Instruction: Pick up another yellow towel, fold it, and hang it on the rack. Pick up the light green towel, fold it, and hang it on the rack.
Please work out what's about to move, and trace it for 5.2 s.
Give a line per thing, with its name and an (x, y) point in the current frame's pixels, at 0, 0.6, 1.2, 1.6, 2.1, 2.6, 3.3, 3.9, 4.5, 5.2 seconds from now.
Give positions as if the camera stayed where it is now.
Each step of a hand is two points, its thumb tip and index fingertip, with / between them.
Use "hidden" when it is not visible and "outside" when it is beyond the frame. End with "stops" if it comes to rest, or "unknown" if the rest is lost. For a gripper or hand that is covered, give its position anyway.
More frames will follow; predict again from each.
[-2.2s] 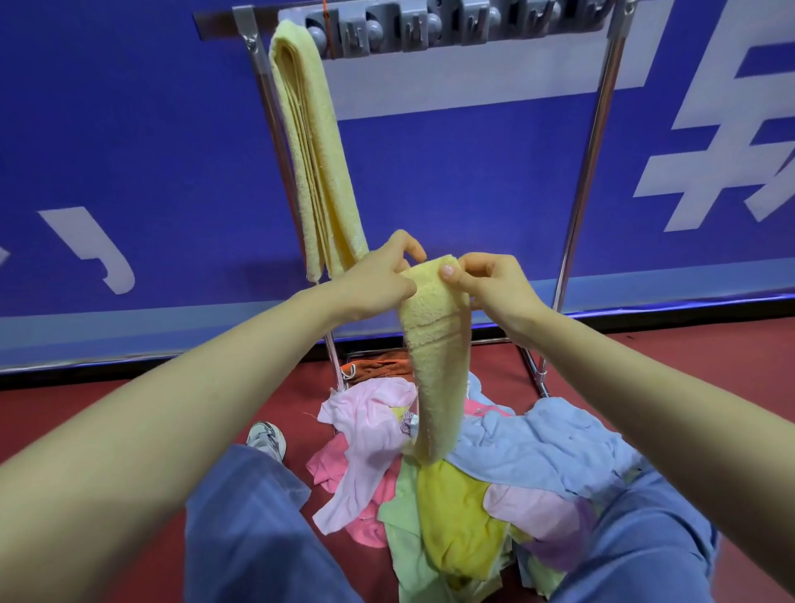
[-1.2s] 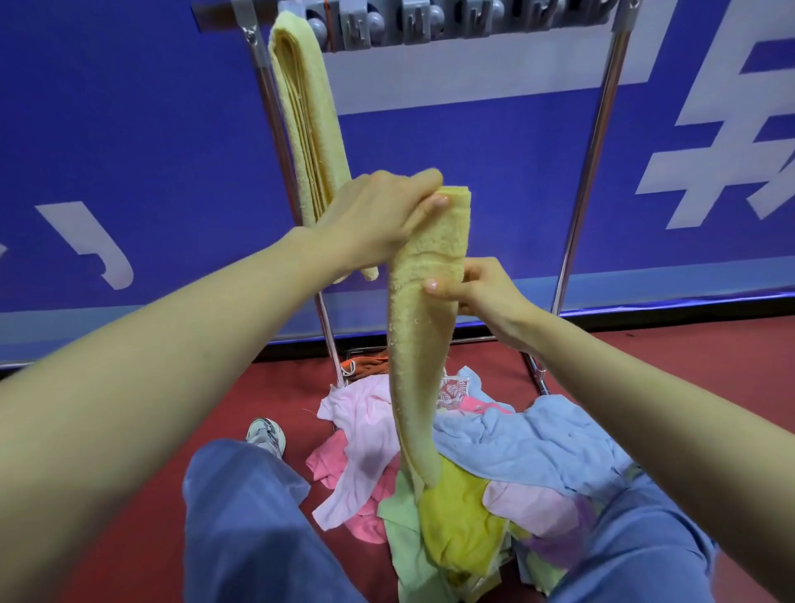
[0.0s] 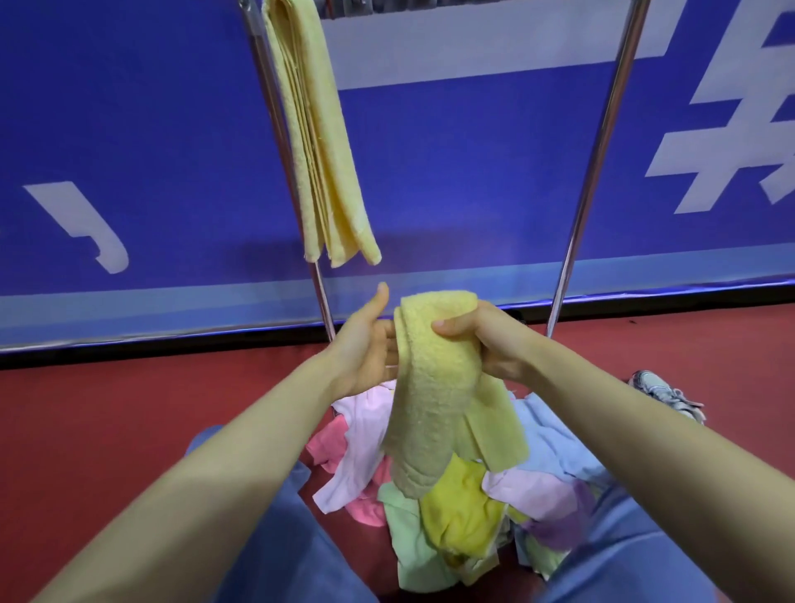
pale yellow towel: (441, 379) (435, 361) (433, 319) (411, 276) (356, 227) (306, 129) (293, 87) (281, 50) (310, 114) hidden
left hand: (390, 289)/(430, 335) (421, 305)/(434, 272) (422, 281)/(413, 273) (432, 225)/(437, 237) (368, 185)/(351, 174) (313, 63)/(310, 51) outside (259, 129)/(269, 127) (352, 282)/(356, 280) (427, 471)/(420, 467)
right hand: (431, 331)/(415, 322) (433, 312)/(449, 298) (435, 303)/(447, 279) (422, 243)/(452, 231) (374, 169)/(377, 153) (361, 101)/(355, 74) outside (377, 116)/(376, 111) (371, 263)/(378, 260) (471, 469)/(461, 465)

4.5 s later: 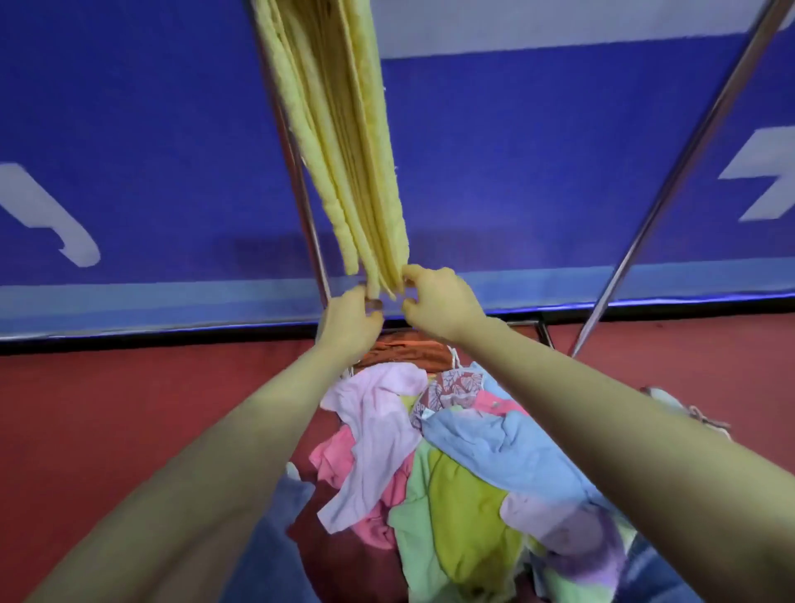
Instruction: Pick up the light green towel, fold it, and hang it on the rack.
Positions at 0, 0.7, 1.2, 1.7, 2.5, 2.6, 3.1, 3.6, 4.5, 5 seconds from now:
pale yellow towel: (348, 137) hidden hidden hidden hidden hidden (352, 209) stops
light green towel: hidden (621, 523) (621, 523) (621, 523) (623, 526) (616, 524) (508, 398) (557, 257) (525, 424) (520, 274)
left hand: (374, 313)/(376, 307) (444, 501)/(436, 492) (456, 502)/(446, 506) (457, 514)/(451, 512) (510, 566)/(507, 554) (503, 538)/(505, 531) (513, 391)/(498, 392) (623, 91)/(621, 136) (411, 372)/(370, 340) outside
right hand: (401, 298)/(408, 289) (493, 502)/(480, 492) (474, 515)/(466, 488) (521, 538)/(523, 556) (501, 524)/(497, 518) (495, 501)/(490, 490) (536, 350)/(530, 341) outside (680, 338)/(691, 366) outside

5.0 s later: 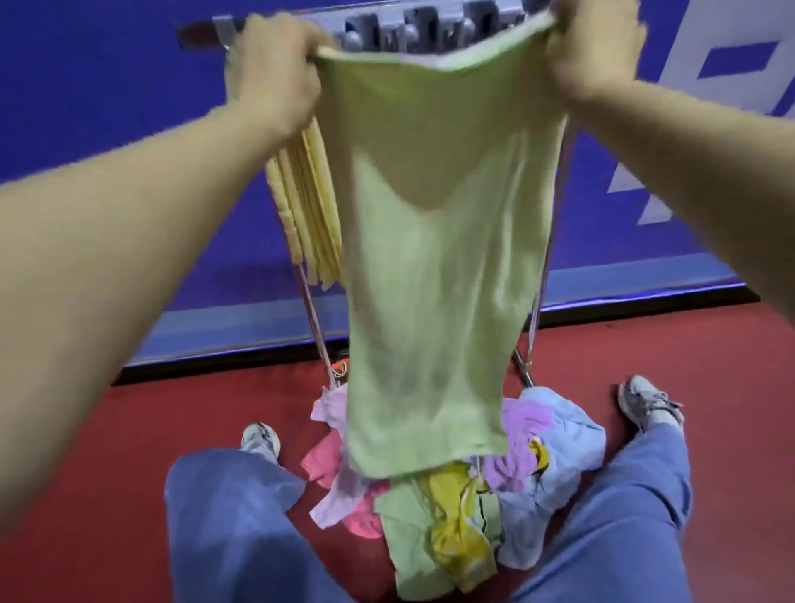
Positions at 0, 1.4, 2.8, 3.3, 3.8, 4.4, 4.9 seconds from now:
light green towel: (435, 255) (423, 423) (411, 453) (426, 439) (412, 434) (426, 293) (426, 370)
left hand: (300, 59)/(312, 59) (413, 474)/(416, 464) (403, 433)/(416, 430) (391, 441)/(403, 438) (352, 431)/(359, 434) (344, 164)/(338, 167) (362, 274)/(409, 252)
right hand: (563, 29)/(549, 42) (445, 466)/(427, 459) (414, 442)/(411, 415) (449, 466)/(455, 467) (447, 404)/(459, 409) (475, 114)/(492, 133) (460, 224)/(475, 236)

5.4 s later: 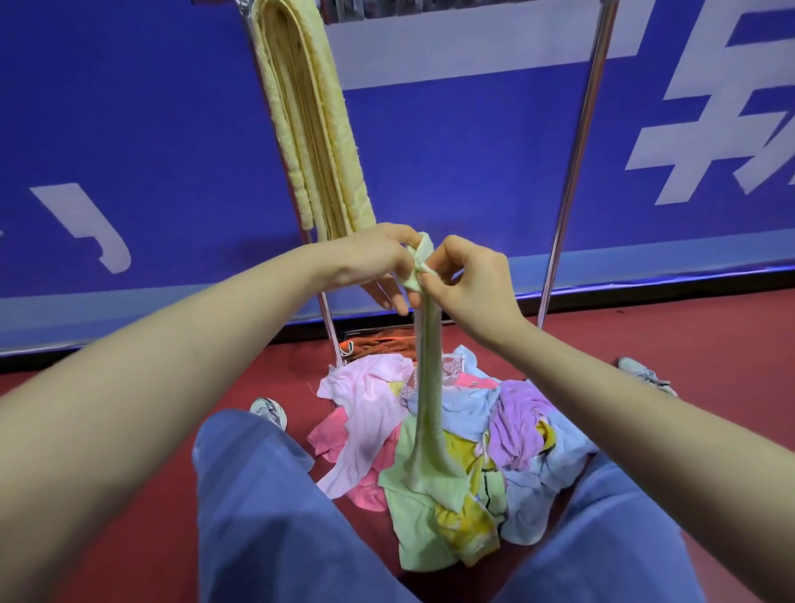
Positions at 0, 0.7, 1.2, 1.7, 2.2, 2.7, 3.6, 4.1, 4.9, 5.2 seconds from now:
light green towel: (430, 373) (430, 383) (428, 373) (427, 309) (415, 282) (437, 409) (435, 362) (424, 356) (435, 389) (423, 377)
left hand: (402, 274)/(424, 263) (409, 269)/(429, 282) (409, 273)/(437, 269) (399, 170)/(444, 178) (351, 110)/(399, 93) (382, 322)/(398, 361) (428, 356)/(437, 345) (426, 354)/(433, 341) (432, 373)/(443, 351) (432, 371)/(439, 347)
right hand: (426, 275)/(434, 276) (424, 283)/(428, 285) (448, 288)/(441, 264) (422, 266)/(419, 261) (415, 355)/(403, 335) (429, 339)/(415, 328) (443, 376)/(449, 359) (442, 349)/(439, 344) (426, 344)/(431, 344) (433, 360)/(415, 346)

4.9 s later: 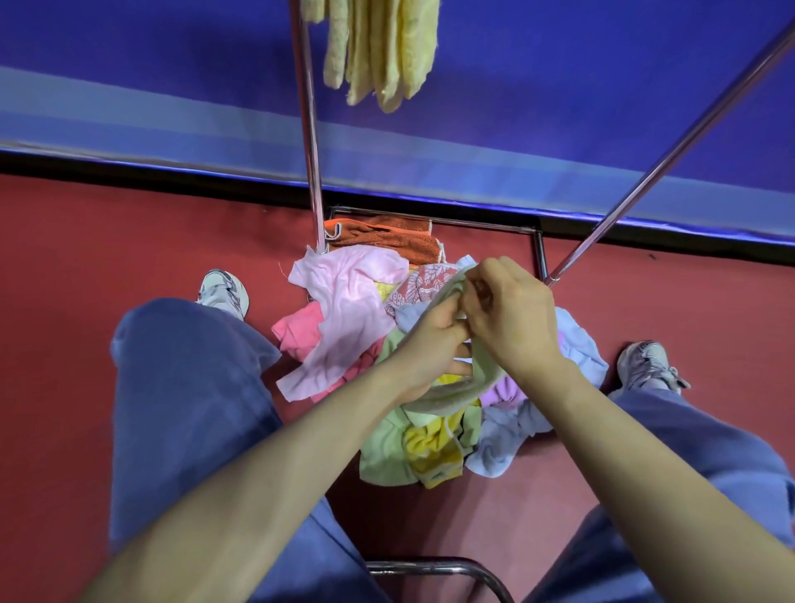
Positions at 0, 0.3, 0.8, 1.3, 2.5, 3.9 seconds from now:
light green towel: (470, 354) (455, 332) (451, 292) (449, 289) (460, 324) (468, 316)
left hand: (469, 328)/(494, 304) (469, 326)/(488, 294) (455, 297)/(465, 268) (456, 296)/(461, 261) (455, 319)/(449, 324) (476, 264)/(473, 242)
right hand: (473, 288)/(478, 289) (475, 312)/(455, 285) (477, 326)/(487, 336) (468, 336)/(485, 346) (506, 298)/(508, 276) (477, 264)/(516, 256)

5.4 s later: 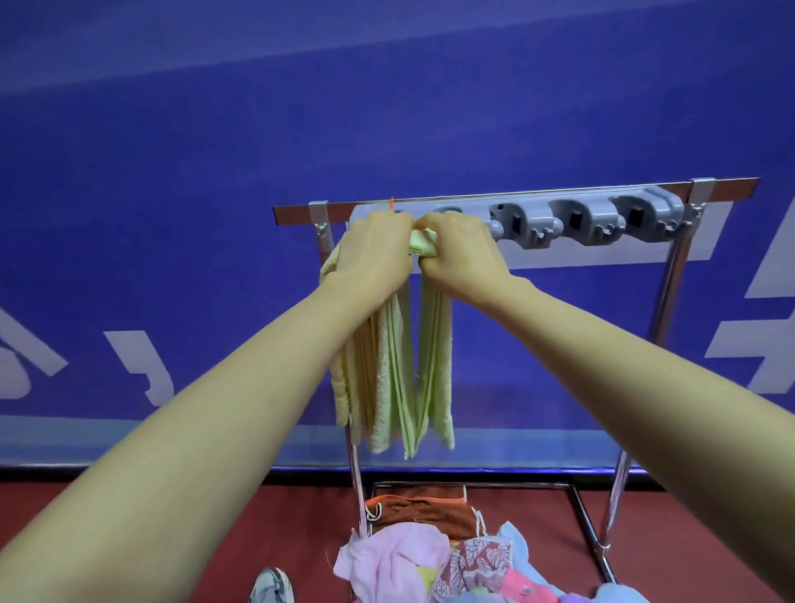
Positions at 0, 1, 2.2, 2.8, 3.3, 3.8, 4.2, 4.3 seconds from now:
light green towel: (416, 342) (426, 328) (429, 333) (424, 329) (423, 330) (432, 338) stops
left hand: (393, 243)/(403, 229) (411, 375)/(400, 383) (405, 416)/(397, 424) (424, 423)/(410, 427) (428, 460)/(423, 454) (407, 352)/(416, 335) (406, 259)/(432, 250) (406, 241)/(430, 238)
right hand: (435, 253)/(424, 240) (441, 362)/(459, 373) (471, 401)/(475, 410) (454, 422)/(458, 434) (417, 432)/(446, 442) (436, 446)/(457, 430) (445, 454)/(458, 432) (449, 457)/(460, 433)

